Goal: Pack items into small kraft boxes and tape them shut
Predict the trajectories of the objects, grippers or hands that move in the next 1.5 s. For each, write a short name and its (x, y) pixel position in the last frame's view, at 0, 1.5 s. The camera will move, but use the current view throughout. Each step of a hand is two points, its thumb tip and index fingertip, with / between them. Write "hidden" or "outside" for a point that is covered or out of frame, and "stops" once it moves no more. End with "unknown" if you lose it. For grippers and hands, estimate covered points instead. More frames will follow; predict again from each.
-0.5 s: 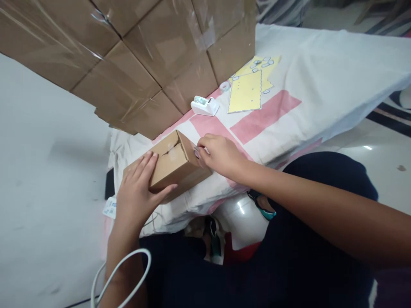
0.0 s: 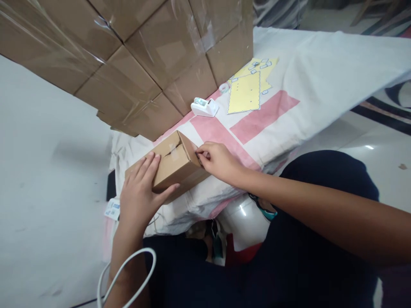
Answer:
right hand: (201, 156)/(193, 158) (184, 135)/(180, 127)

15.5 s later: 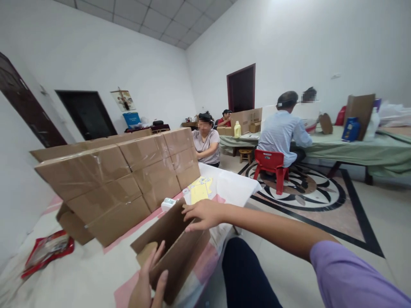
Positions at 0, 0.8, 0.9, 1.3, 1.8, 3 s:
small kraft box: (172, 248) (177, 244) (174, 243) (164, 247) (158, 252) hidden
left hand: (161, 268)/(154, 245) (145, 253)/(130, 237) (142, 253)/(128, 236) (164, 258)/(157, 238) (157, 268)/(152, 242) unknown

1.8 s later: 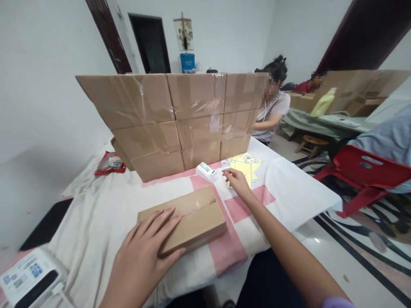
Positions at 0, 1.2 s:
right hand: (225, 175)/(220, 176) (213, 172)/(212, 173)

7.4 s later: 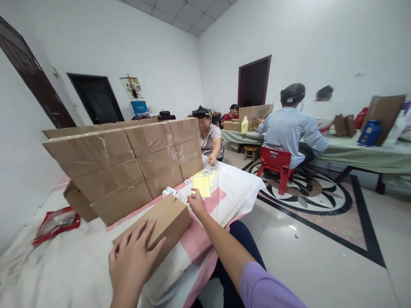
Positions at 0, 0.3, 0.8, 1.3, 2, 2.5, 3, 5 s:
small kraft box: (156, 233) (156, 233) (158, 233) (154, 225) (153, 225) (152, 227) (170, 228) (172, 168)
piece of clear tape: (193, 193) (193, 192) (193, 193) (165, 199) hidden hidden hidden hidden
left hand: (158, 235)/(151, 222) (157, 235)/(151, 221) (157, 235)/(153, 221) (162, 232)/(156, 220) (160, 233)/(155, 220) (161, 233)/(156, 220) (156, 256)/(161, 235) (51, 222)/(52, 224)
right hand: (189, 198)/(190, 190) (189, 198)/(190, 190) (191, 197)/(191, 189) (164, 200)/(162, 194) (172, 208)/(181, 203) (174, 214)/(182, 214) (194, 234)/(183, 217) (62, 202)/(69, 189)

